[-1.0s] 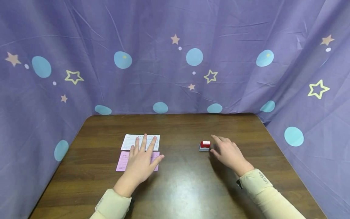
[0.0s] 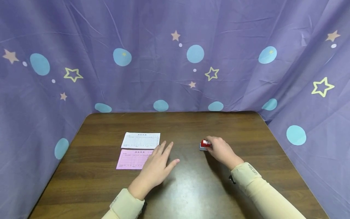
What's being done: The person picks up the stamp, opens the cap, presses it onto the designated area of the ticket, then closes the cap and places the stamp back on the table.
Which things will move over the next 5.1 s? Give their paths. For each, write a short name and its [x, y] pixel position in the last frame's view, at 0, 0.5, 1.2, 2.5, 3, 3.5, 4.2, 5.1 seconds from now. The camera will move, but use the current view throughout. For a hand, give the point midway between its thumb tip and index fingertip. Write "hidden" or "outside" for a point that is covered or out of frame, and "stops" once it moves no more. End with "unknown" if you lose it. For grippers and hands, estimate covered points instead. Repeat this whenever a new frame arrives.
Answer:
red and gray stamp: [205, 144] [202, 148] [190, 157] [191, 159] [194, 157] stops
pale blue-gray stamp cap: [203, 149] [198, 153] [183, 162] [183, 164] [184, 170] [191, 177] [193, 186] [193, 186]
left hand: [172, 151] [172, 154] [181, 161] [181, 167] [179, 172] [186, 179] [186, 188] [187, 186]
right hand: [202, 145] [199, 149] [187, 160] [186, 163] [189, 160] stops

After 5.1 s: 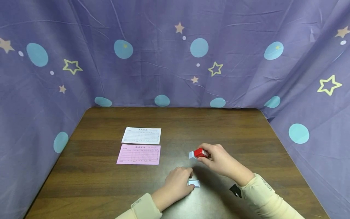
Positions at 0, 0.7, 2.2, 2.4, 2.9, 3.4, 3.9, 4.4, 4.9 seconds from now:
red and gray stamp: [197, 153] [200, 152] [201, 151] [201, 151] [201, 152] [201, 153] [199, 157] [195, 159] [195, 163]
pink paper ticket: [139, 155] [139, 155] [142, 156] [146, 156] [156, 157] [167, 160] [178, 161] [180, 163] [181, 164]
left hand: [188, 182] [142, 156] [136, 164] [140, 166] [150, 167] [161, 171] [170, 176] [171, 178] [173, 180]

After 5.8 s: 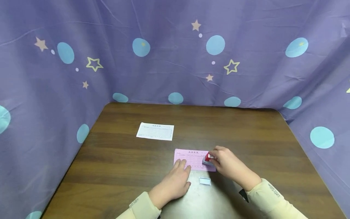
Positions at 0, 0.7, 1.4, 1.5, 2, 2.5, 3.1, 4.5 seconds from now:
red and gray stamp: [208, 159] [207, 160] [207, 159] [207, 160] [208, 160] [213, 153] [219, 153] [226, 151]
pink paper ticket: [195, 160] [195, 160] [195, 160] [195, 160] [195, 160] [195, 160] [197, 158] [215, 148]
left hand: [186, 175] [186, 174] [186, 174] [186, 174] [187, 174] [187, 173] [189, 171] [205, 162]
right hand: [206, 159] [204, 161] [202, 160] [203, 160] [205, 162] [210, 153] [217, 152] [225, 151]

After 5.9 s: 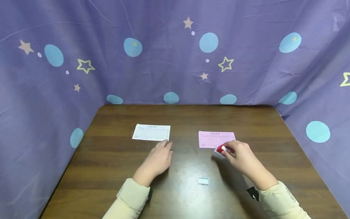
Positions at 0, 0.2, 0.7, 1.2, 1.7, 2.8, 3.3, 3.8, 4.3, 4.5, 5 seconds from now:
red and gray stamp: [220, 150] [221, 151] [219, 151] [220, 152] [218, 153] [207, 161] [201, 162] stops
white paper ticket: [151, 133] [152, 132] [153, 133] [162, 141] [173, 151] [187, 163] stops
left hand: [166, 147] [145, 142] [142, 141] [151, 153] [163, 165] [179, 178] [180, 178] unknown
right hand: [219, 151] [219, 152] [218, 152] [218, 152] [216, 154] [204, 160] [198, 162] [197, 163] stops

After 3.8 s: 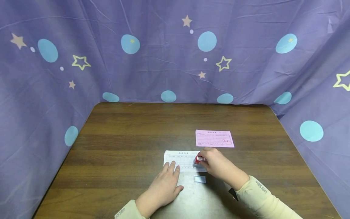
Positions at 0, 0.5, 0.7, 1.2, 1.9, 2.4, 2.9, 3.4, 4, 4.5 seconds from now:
red and gray stamp: [197, 161] [197, 161] [197, 161] [197, 162] [206, 154] [213, 149] [218, 145] [217, 146] [218, 146] [215, 152]
white paper ticket: [184, 161] [184, 161] [184, 161] [184, 161] [184, 161] [196, 161] [213, 162] [219, 161] [220, 160] [218, 163]
right hand: [194, 162] [194, 162] [194, 162] [194, 163] [204, 154] [212, 150] [216, 146] [216, 145] [217, 147] [213, 153]

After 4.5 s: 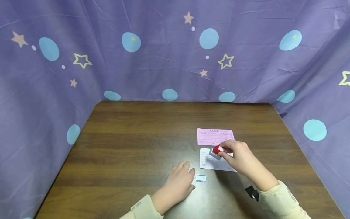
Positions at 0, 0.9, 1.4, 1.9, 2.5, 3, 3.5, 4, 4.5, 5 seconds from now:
red and gray stamp: [216, 151] [214, 155] [212, 155] [209, 156] [204, 157] stops
pale blue-gray stamp cap: [201, 178] [204, 178] [192, 168] [191, 165] [191, 161] stops
left hand: [190, 179] [195, 179] [184, 171] [185, 169] [190, 162] stops
right hand: [215, 152] [212, 154] [211, 156] [208, 156] [204, 157] [202, 158] stops

